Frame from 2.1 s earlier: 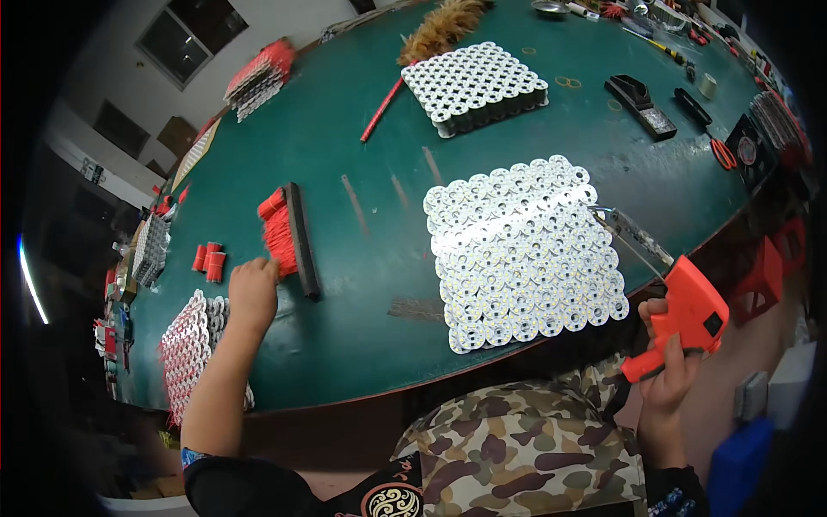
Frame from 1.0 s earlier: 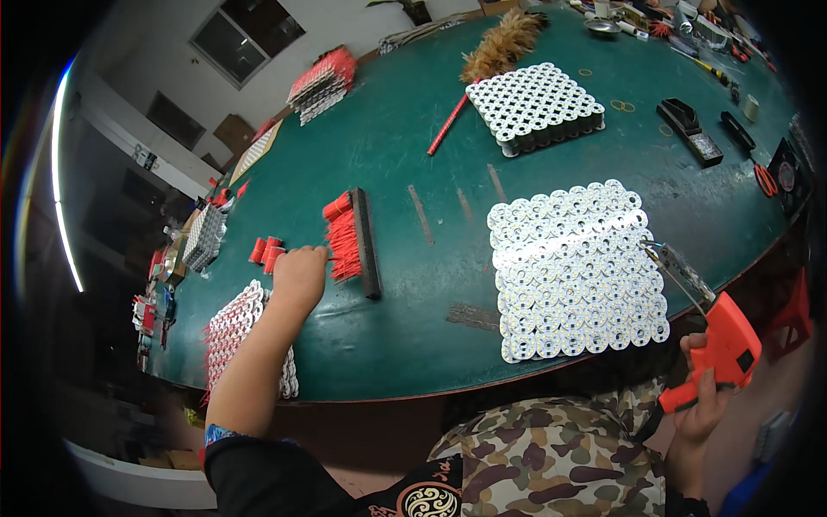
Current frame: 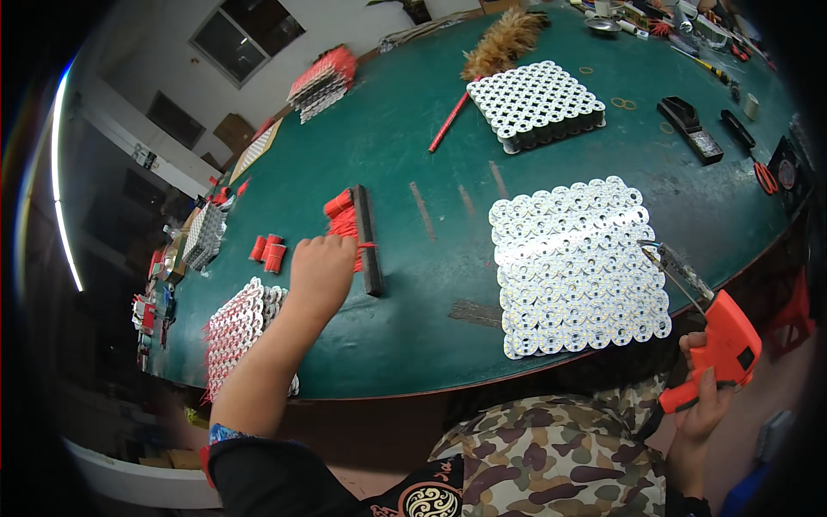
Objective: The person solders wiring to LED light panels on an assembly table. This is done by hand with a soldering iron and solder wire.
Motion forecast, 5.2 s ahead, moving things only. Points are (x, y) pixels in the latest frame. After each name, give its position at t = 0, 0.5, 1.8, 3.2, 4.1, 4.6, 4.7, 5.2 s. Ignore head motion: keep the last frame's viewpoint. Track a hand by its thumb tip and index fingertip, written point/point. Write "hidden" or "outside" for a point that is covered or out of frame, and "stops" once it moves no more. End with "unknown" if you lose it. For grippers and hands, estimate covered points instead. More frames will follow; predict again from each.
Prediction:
red soldering gun: (725, 331) (728, 336) (726, 344) (619, 403) (613, 403) (627, 409) (628, 411) (621, 412)
small bunch of red wires: (362, 244) hidden hidden (517, 349) (518, 348) (517, 353) stops
left hand: (341, 260)/(342, 257) (388, 258)/(388, 254) (391, 280)/(392, 279) (498, 361)/(511, 342) (499, 362)/(510, 343) (498, 362)/(511, 345) stops
right hand: (710, 371)/(713, 328) (711, 374)/(717, 331) (707, 385)/(714, 339) (612, 430)/(617, 413) (611, 433)/(616, 408) (607, 446)/(630, 403) (607, 448)/(631, 405) (614, 443)/(620, 422)

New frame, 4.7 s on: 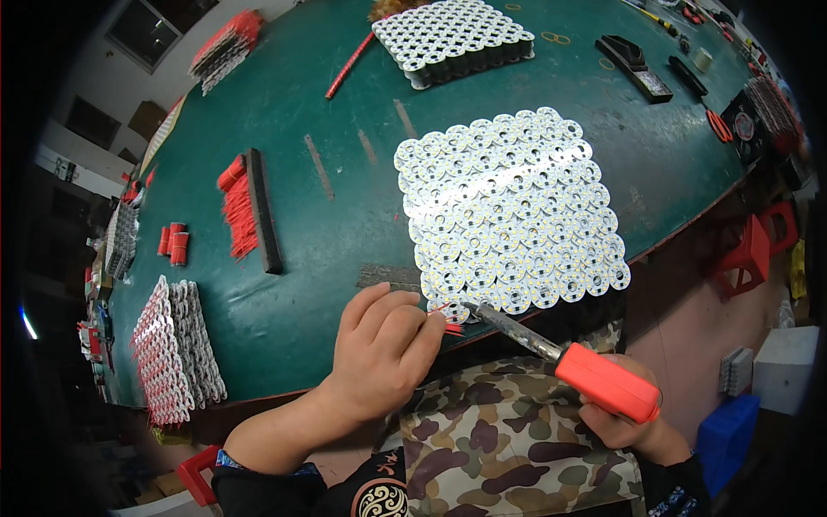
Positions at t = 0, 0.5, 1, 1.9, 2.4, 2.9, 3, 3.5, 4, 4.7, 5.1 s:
red soldering gun: (589, 374) (581, 376) (593, 377) (595, 370) (590, 372) (687, 275) (675, 271) (665, 265) (656, 280) (614, 357) (582, 368)
small bunch of red wires: (450, 324) (452, 324) (454, 324) (476, 308) (475, 307) (471, 310) (470, 309) (467, 311) (452, 305) stops
left hand: (426, 340)/(439, 318) (432, 337)/(441, 320) (431, 338)/(445, 317) (454, 328)/(467, 308) (454, 330)/(467, 307) (448, 328)/(461, 308) (446, 329)/(459, 309) (445, 329)/(460, 311) (427, 322)/(439, 305) (423, 325)/(436, 307) (430, 330)/(445, 310)
right hand: (571, 414)/(592, 368) (579, 411)/(582, 387) (576, 416)/(598, 370) (577, 410)/(598, 367) (575, 410)/(598, 366) (665, 310)/(672, 268) (656, 302)/(661, 263) (642, 297)/(652, 258) (628, 317)/(638, 277) (592, 401)/(590, 375) (572, 412)/(587, 366)

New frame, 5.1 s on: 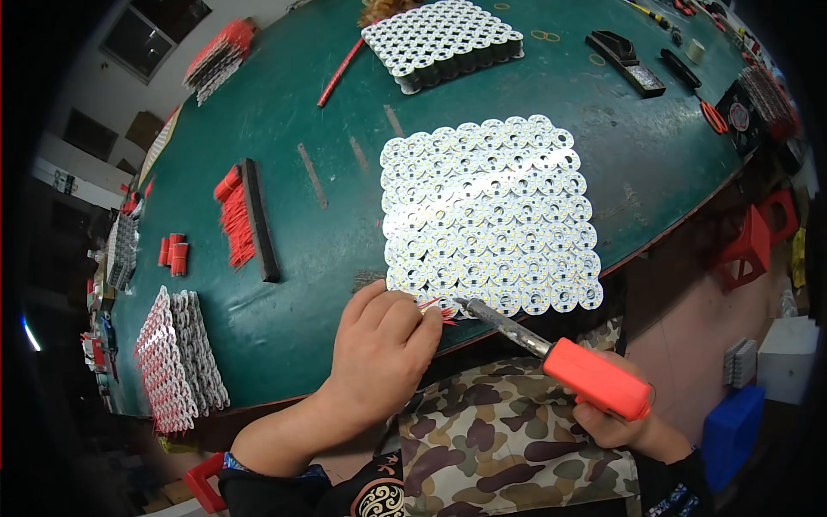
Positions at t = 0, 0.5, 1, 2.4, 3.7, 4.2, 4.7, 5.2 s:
red soldering gun: (578, 368) (572, 374) (576, 372) (601, 361) (606, 372) (595, 376) (611, 373) (622, 365)
small bunch of red wires: (445, 314) (446, 314) (446, 314) (471, 315) (473, 320) (476, 319) (477, 319) (493, 311)
left hand: (423, 334)/(437, 314) (425, 333)/(438, 314) (425, 334)/(439, 315) (446, 328)/(461, 310) (455, 331)/(462, 312) (454, 334)/(469, 314) (456, 336)/(468, 315) (468, 328)/(483, 310)
right hand: (569, 412)/(582, 366) (561, 418)/(580, 364) (566, 417)/(583, 363) (585, 410)/(596, 370) (586, 416)/(611, 366) (582, 421)/(602, 367) (594, 419)/(616, 366) (604, 415)/(616, 375)

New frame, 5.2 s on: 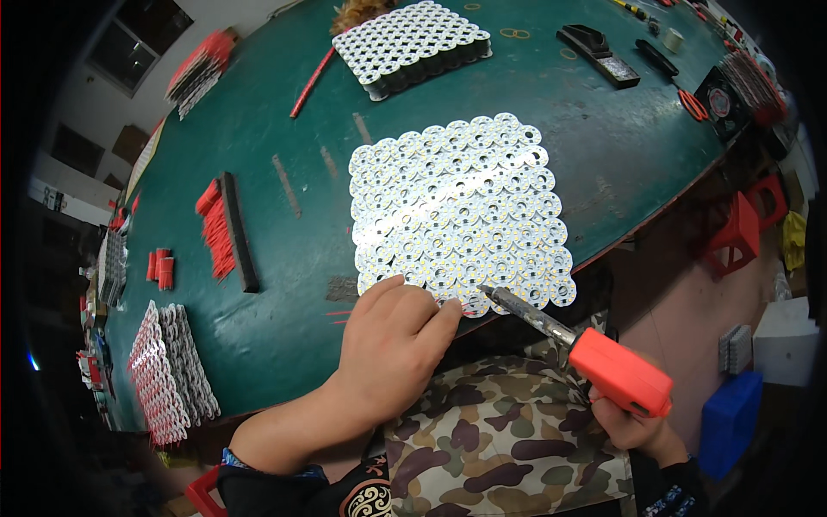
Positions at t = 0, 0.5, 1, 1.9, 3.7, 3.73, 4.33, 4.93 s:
red soldering gun: (602, 361) (588, 366) (599, 364) (601, 373) (608, 371) (607, 370) (609, 372) (648, 346)
small bunch of red wires: (463, 311) (467, 300) (466, 301) (461, 301) (495, 296) (495, 296) (495, 296) (407, 317)
left hand: (438, 330)/(452, 311) (443, 323)/(458, 305) (443, 321)/(458, 304) (457, 331)/(464, 314) (470, 322)/(490, 305) (471, 322)/(490, 305) (466, 322)/(488, 303) (357, 292)/(366, 274)
right hand: (586, 412)/(595, 371) (575, 408)/(597, 358) (582, 406)/(600, 362) (586, 415)/(608, 365) (591, 413)/(614, 367) (590, 414)/(614, 367) (594, 408)/(616, 362) (637, 382)/(634, 358)

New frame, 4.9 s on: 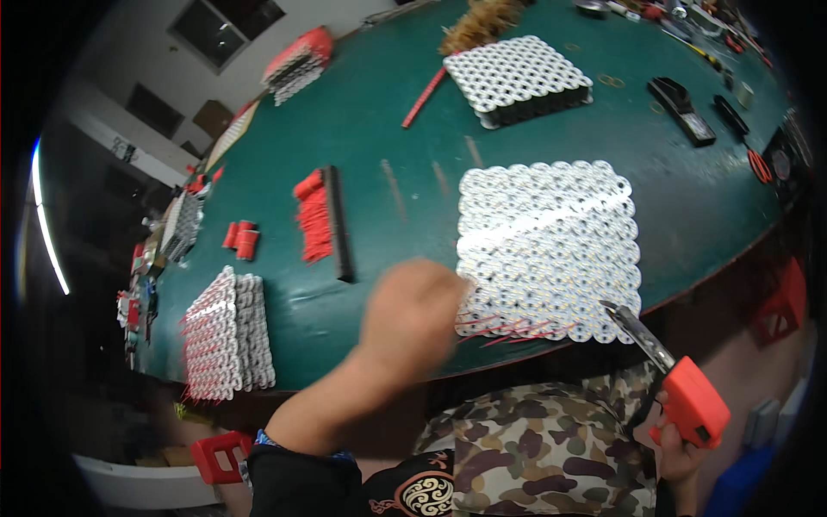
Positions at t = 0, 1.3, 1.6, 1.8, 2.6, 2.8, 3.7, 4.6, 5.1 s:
red soldering gun: (687, 392) (674, 375) stops
left hand: (452, 301)/(465, 286) (300, 261)/(297, 253) (307, 258)/(306, 252) (305, 259)/(310, 251) (299, 258)/(303, 247) (296, 256)/(299, 251) (290, 252)/(290, 250) (306, 255)/(310, 248) (310, 256)/(314, 242)
right hand: (672, 425)/(674, 401) (659, 412)/(667, 382) (659, 412)/(665, 383) (658, 410)/(659, 387) (660, 411)/(662, 386) stops

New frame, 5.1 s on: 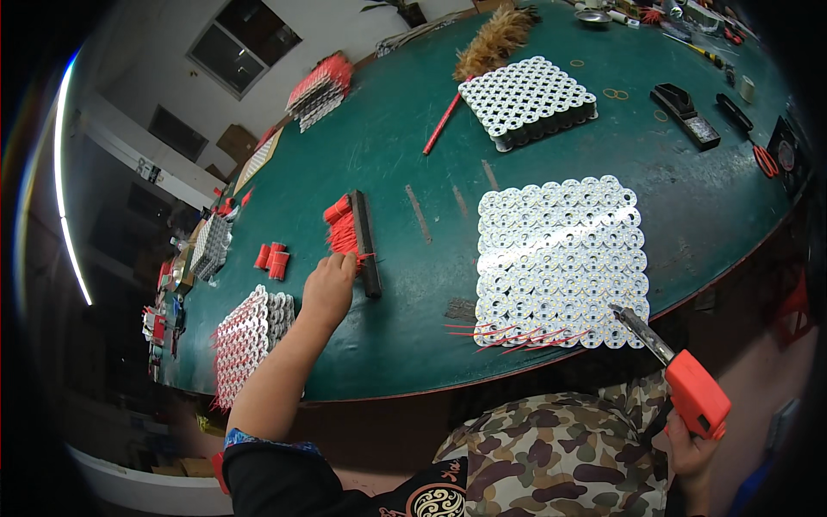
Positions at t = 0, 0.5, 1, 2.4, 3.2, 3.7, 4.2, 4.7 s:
red soldering gun: (690, 383) (689, 382) (689, 380) (690, 385) (695, 308) (646, 286) (641, 284) (648, 297)
small bunch of red wires: (360, 257) (357, 258) (359, 259) hidden (544, 308) (606, 346) (612, 360) (618, 346)
left hand: (345, 273)/(349, 260) (342, 270)/(346, 262) (341, 276)/(349, 255) (359, 246)/(360, 244) (535, 314)/(541, 306) (601, 348)/(608, 353) (603, 363)/(608, 369) (605, 355)/(616, 358)
right hand: (677, 417)/(682, 394) (675, 417)/(683, 392) (675, 417)/(685, 394) (671, 427)/(678, 405) (653, 358)/(652, 343) (613, 347)/(625, 307) (627, 346)/(637, 294) (616, 362)/(631, 310)

